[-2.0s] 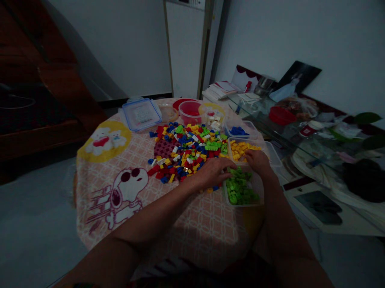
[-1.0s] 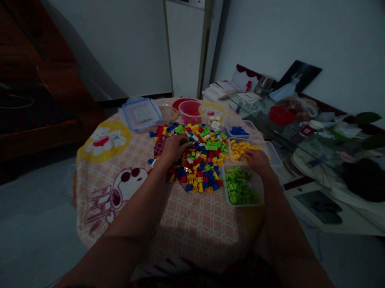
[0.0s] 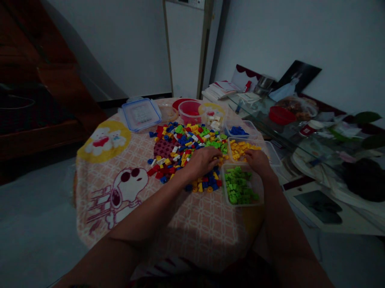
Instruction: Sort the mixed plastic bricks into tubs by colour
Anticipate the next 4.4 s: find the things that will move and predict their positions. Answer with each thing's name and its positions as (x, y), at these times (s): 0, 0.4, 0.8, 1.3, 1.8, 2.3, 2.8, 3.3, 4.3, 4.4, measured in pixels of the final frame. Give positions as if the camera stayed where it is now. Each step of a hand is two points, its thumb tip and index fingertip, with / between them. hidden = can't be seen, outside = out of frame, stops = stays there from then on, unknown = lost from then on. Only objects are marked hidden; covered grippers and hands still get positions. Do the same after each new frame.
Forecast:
small green brick: hidden hidden hidden hidden hidden (188, 145) (234, 173) hidden hidden hidden
left hand: (217, 160)/(222, 158) (182, 152)/(184, 151) (180, 147)/(184, 147) (182, 150)/(185, 148) (184, 150)/(185, 149) (187, 144)/(188, 142) (231, 176)/(233, 176) (195, 160)/(198, 158) (183, 155)/(188, 154) (184, 155)/(188, 153)

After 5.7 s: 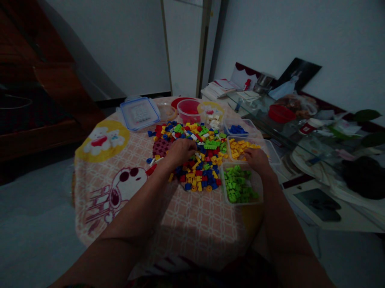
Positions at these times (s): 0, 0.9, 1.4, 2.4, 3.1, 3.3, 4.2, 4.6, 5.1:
small green brick: hidden (207, 155) (232, 169) hidden hidden hidden hidden hidden hidden
left hand: (193, 152)/(196, 153) (206, 158)/(210, 156) (229, 174)/(237, 166) (192, 159)/(197, 154) (190, 151)/(195, 151) (204, 155)/(209, 155) (207, 162)/(210, 161) (208, 165)/(209, 163) (226, 171)/(229, 167)

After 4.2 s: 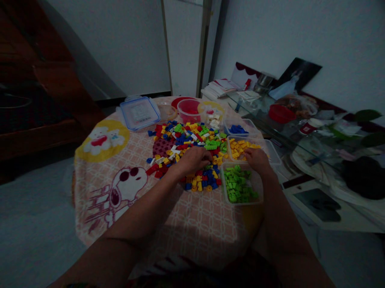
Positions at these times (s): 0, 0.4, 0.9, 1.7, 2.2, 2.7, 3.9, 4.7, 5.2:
long green brick: (211, 147) (211, 147) (211, 147) (211, 147) (211, 147) (211, 147) (211, 147) (219, 149) (234, 168)
left hand: (207, 162)/(210, 161) (208, 165)/(209, 163) (226, 171)/(230, 167) (203, 159)/(204, 155) (192, 148)/(196, 148) (192, 150)/(193, 151) (223, 164)/(231, 160) (214, 157)/(220, 155) (230, 177)/(235, 176)

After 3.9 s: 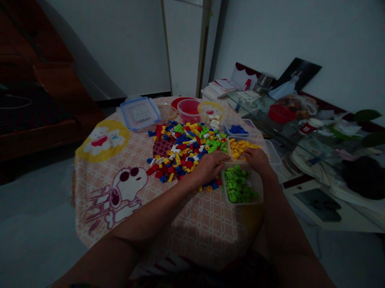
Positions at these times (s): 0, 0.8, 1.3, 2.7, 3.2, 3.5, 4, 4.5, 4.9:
long green brick: (213, 148) (219, 149) (234, 168) (231, 169) stops
green brick: (211, 143) (211, 143) (211, 143) (217, 145) (240, 176) hidden hidden hidden hidden
left hand: (223, 164)/(231, 160) (214, 157)/(220, 155) (230, 177)/(235, 176) (219, 158)/(221, 151) (237, 187)/(242, 180) (219, 162)/(222, 155) (209, 155)/(210, 156) (213, 158)/(215, 156) (213, 158)/(214, 156)

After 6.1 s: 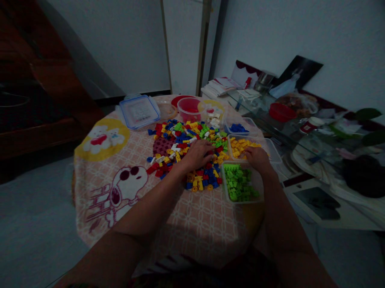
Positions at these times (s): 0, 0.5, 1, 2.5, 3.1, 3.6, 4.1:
green rectangular brick: hidden hidden hidden hidden hidden (213, 153) (234, 168)
left hand: (214, 156)/(216, 151) (228, 174)/(233, 153) (227, 175)/(225, 141) (211, 154)/(210, 152) (214, 155)/(210, 152) (214, 155)/(214, 154) (234, 171)/(237, 167)
right hand: (246, 153)/(243, 155) (241, 153)/(237, 147) (224, 169)/(222, 146) (239, 156)/(236, 156) stops

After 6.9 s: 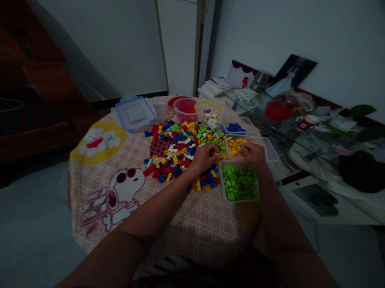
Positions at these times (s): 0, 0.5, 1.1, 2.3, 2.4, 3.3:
left hand: (217, 157)/(218, 154) (218, 154)/(223, 148) (216, 160)/(220, 159) (219, 161)/(221, 165) (216, 160)/(217, 164) (215, 192)/(220, 166)
right hand: (242, 148)/(237, 148) (242, 148)/(237, 149) (241, 149)/(236, 150) (240, 154)/(232, 156) (241, 154)/(234, 155) (243, 152)/(237, 152)

